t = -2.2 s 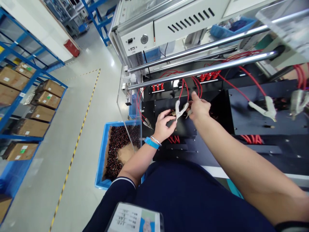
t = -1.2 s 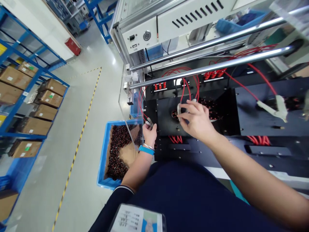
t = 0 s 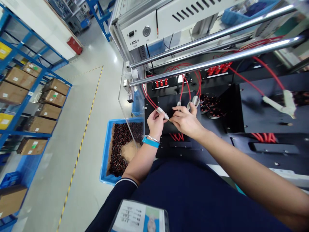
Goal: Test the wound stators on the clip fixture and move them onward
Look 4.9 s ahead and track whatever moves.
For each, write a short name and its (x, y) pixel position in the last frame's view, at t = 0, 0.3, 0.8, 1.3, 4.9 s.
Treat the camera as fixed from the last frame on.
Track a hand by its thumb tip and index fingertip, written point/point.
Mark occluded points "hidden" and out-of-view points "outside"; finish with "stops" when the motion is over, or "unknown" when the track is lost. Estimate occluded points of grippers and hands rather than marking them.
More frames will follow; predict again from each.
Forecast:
clear acrylic sliding cover: outside outside outside hidden (187, 112)
copper-wound black stator: hidden (156, 138) (193, 166) outside hidden
white test clip with red lead: (289, 101) (289, 101) (289, 101) (289, 101) outside
left hand: (165, 110)/(161, 110) (152, 129)/(147, 125) (154, 143)/(152, 139) outside unknown
right hand: (173, 119)/(170, 121) (162, 144)/(156, 143) (194, 176)/(194, 172) outside outside

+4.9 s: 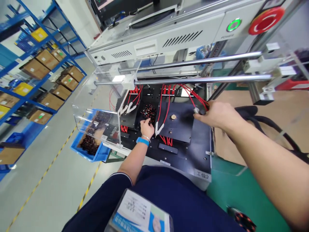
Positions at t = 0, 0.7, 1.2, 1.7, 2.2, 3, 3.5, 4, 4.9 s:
copper-wound black stator: hidden (172, 120) (174, 117) stops
white test clip with red lead: (197, 111) (195, 114) (186, 114) (180, 112) (183, 113) (184, 112) (181, 109) (180, 109) (177, 112)
white test clip with red lead: hidden hidden (199, 125) (190, 124) (192, 126) (192, 125) (188, 123) (188, 123) (189, 116)
right hand: (194, 114)/(206, 111) (193, 116)/(205, 112) (182, 107)/(189, 111) (180, 108)/(185, 111) (180, 108)/(186, 111) (181, 107)/(187, 110) (177, 107)/(185, 110) (176, 107)/(186, 111) (198, 98)/(197, 103)

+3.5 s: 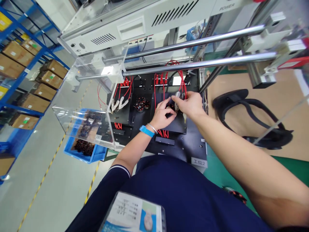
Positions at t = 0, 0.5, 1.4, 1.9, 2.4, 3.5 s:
copper-wound black stator: (170, 108) (171, 107) (170, 108) (168, 108) (167, 110) (165, 112)
white test clip with red lead: (156, 122) (156, 122) (156, 122) (156, 122) (151, 119) (152, 111)
white test clip with red lead: (185, 116) (185, 116) (186, 107) stops
left hand: (174, 114)/(174, 116) (174, 115)/(174, 116) (174, 114)/(173, 117) (165, 122)/(159, 110) (154, 120)/(151, 119) (155, 104)/(154, 107)
right hand: (172, 98)/(180, 101) (170, 99)/(181, 102) (192, 87)/(192, 92) (182, 99)/(191, 92) (169, 114)/(163, 117) (160, 116)/(159, 119)

